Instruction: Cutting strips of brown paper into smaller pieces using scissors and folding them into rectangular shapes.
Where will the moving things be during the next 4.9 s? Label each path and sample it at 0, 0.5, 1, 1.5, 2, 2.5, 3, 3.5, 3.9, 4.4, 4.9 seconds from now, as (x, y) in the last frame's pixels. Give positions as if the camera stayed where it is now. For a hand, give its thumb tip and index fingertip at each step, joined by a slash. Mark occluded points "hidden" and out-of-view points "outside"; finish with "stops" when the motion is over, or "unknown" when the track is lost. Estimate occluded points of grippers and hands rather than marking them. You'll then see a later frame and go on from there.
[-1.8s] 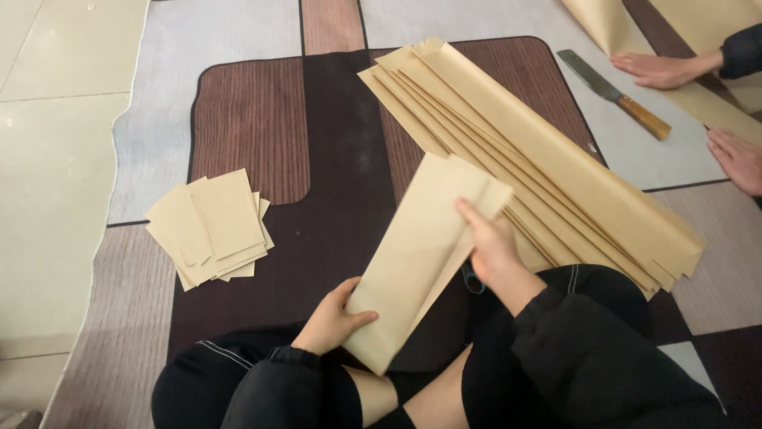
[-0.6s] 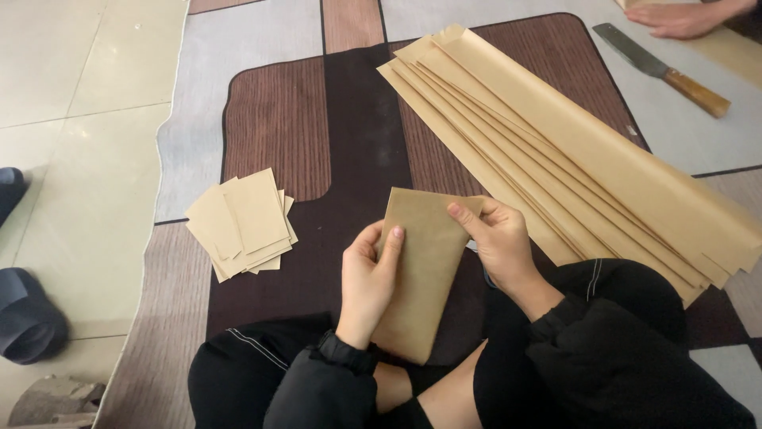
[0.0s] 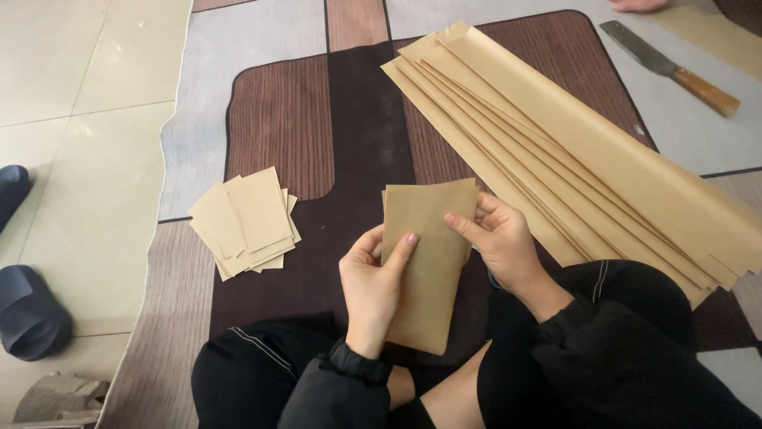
brown paper strip: (426, 265) (427, 245) (426, 257) (430, 249) (428, 252) (430, 250) (417, 250) (431, 263) (475, 239) (420, 239) (418, 236)
left hand: (419, 239)/(403, 226) (397, 230)/(395, 220) (394, 230)/(395, 221) (390, 235)/(392, 218) (392, 234)/(395, 221) (391, 234)/(394, 222) (400, 236)/(400, 225) (430, 252)/(426, 235) (365, 301)/(360, 303) (295, 265)/(300, 262) (299, 260)/(304, 262)
right hand: (444, 217)/(446, 199) (455, 211)/(453, 203) (448, 224)/(453, 202) (462, 217)/(453, 199) (462, 215)/(452, 203) (463, 215)/(450, 203) (484, 204)/(496, 164) (470, 203)/(465, 205) (593, 161)/(596, 157) (531, 178)/(535, 172) (531, 180)/(532, 178)

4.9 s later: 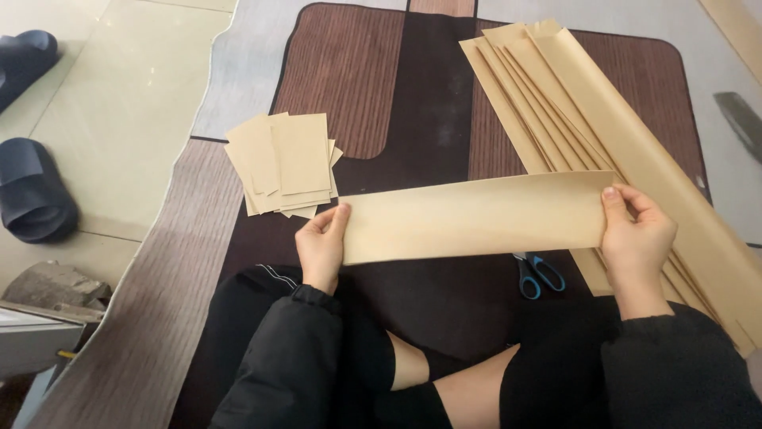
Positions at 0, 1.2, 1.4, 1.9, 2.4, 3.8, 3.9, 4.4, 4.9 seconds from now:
brown paper strip: (474, 219) (445, 277) (449, 281) (458, 273) (460, 264) (397, 226) (397, 223) (386, 205) (406, 209)
left hand: (344, 211)/(345, 214) (427, 246)/(424, 242) (432, 249)/(430, 246) (429, 249)/(431, 247) (423, 253)/(429, 251) (288, 215)/(286, 206) (287, 214)/(284, 207) (295, 224)/(302, 221) (339, 232)/(346, 213)
right hand: (611, 194)/(610, 191) (432, 245)/(425, 220) (435, 245)/(436, 242) (447, 238)/(444, 236) (456, 230)/(455, 233) (497, 240)/(504, 228) (506, 235)/(508, 223) (528, 216)/(515, 207) (450, 240)/(437, 267)

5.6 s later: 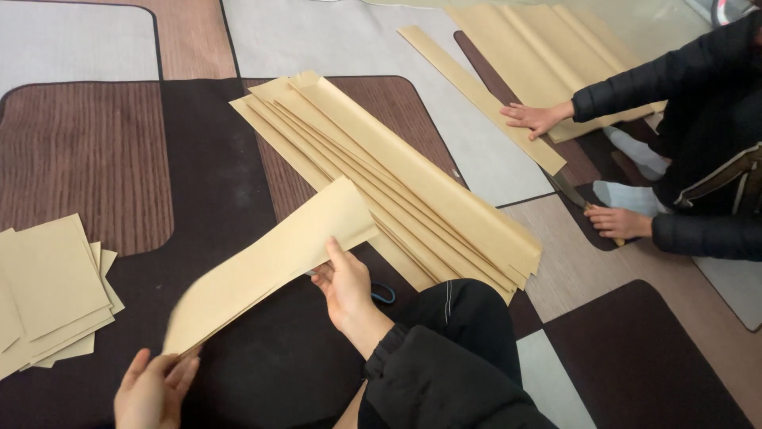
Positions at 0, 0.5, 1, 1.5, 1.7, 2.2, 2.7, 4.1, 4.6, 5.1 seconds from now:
brown paper strip: (272, 262) (251, 270) (237, 288) (218, 298) (220, 300) (244, 315) (222, 294) (242, 289) stops
blue and black scissors: (377, 291) (377, 291) (377, 291) (377, 291) (377, 291) (360, 285) (349, 292) (275, 347) stops
left hand: (164, 366)/(144, 359) (312, 366)/(309, 339) (294, 329)/(256, 322) (108, 343)/(117, 323) (103, 362)/(128, 341) (237, 328)/(236, 338) (223, 313)/(235, 318) (240, 313)/(240, 319) stops
right hand: (332, 241)/(320, 247) (256, 328)/(244, 301) (281, 263)/(251, 282) (376, 191)/(343, 201) (405, 194)/(377, 202) (366, 286)/(380, 269) (364, 306)/(370, 283) (280, 347)/(279, 367) (281, 344)/(283, 359) (282, 345)/(285, 358)

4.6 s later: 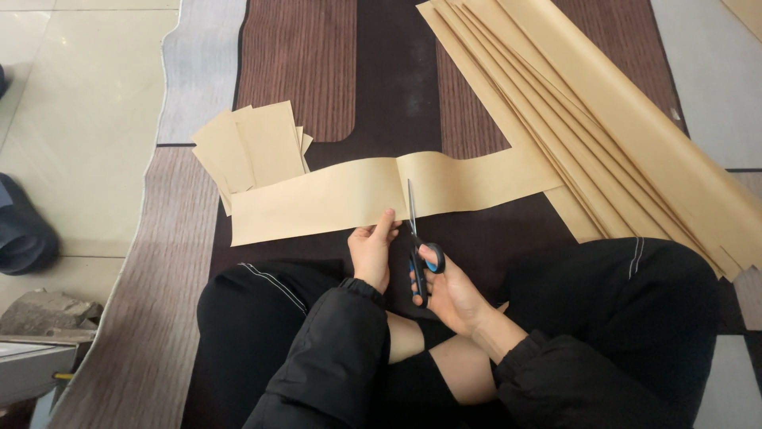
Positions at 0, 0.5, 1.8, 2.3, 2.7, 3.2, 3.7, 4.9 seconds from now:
brown paper strip: (393, 191) (394, 190) (386, 192) (386, 190) (385, 190) (389, 197) (381, 199) (320, 217)
left hand: (391, 211)/(391, 217) (393, 212)/(392, 217) (383, 210)/(382, 217) (384, 211)/(381, 216) (381, 212)/(379, 218) (387, 218)/(385, 225) (383, 221)/(382, 227) (389, 238)/(385, 244)
right hand: (421, 245)/(419, 260) (422, 246)/(421, 260) (413, 256)/(412, 264) (415, 257)/(411, 263) (413, 260)/(408, 258) (416, 255)/(411, 260) stops

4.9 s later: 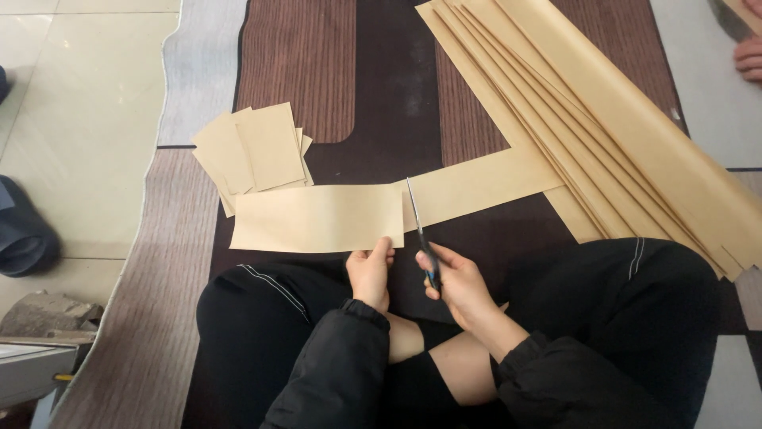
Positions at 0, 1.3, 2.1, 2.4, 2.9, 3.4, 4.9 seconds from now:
brown paper strip: (319, 218) (413, 247) (431, 232) (439, 250) (451, 256) (458, 252) (428, 267)
blue and black scissors: (423, 240) hidden (379, 259) stops
left hand: (388, 239)/(385, 245) (385, 236)/(386, 211) (411, 238)/(418, 241) (423, 253)/(429, 255) (432, 256)/(441, 264) (437, 267)/(440, 273) (418, 240)/(421, 236)
right hand: (418, 254)/(422, 247) (451, 271)/(431, 260) (460, 208)/(486, 176) (454, 211)/(453, 191) (464, 208)/(463, 200) (471, 200)/(470, 194) (415, 231)/(418, 235)

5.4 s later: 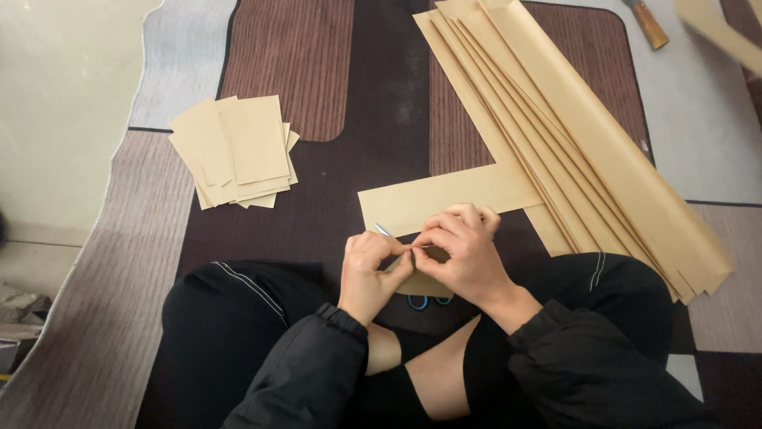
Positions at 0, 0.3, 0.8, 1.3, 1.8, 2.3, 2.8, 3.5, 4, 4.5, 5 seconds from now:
brown paper strip: (421, 274) (435, 270) (449, 239) (420, 237) (409, 219) (451, 244) (411, 224) (336, 197) (322, 201) (325, 195) (334, 207)
blue and black scissors: (419, 299) (419, 299) (419, 299) (419, 299) (419, 299) (419, 299) (419, 299) (413, 264) (415, 260) (399, 286) (388, 268)
left hand: (408, 251)/(408, 249) (406, 252)/(406, 251) (403, 254)/(403, 252) (406, 242)/(408, 236) (350, 224)/(345, 209) (445, 310)/(447, 242) (402, 262)/(411, 236) (334, 212)/(315, 218) (339, 208)/(320, 212) (333, 207)/(328, 203) (350, 218)/(342, 213)
right hand: (414, 244)/(420, 247) (447, 217)/(446, 214) (470, 198)/(466, 209) (437, 234)/(437, 231) (461, 217)/(453, 222) (477, 198)/(453, 228) (468, 196)/(459, 211) (429, 278)/(433, 267) (428, 289)/(436, 266) (411, 313)/(411, 289) (404, 287)/(385, 275)

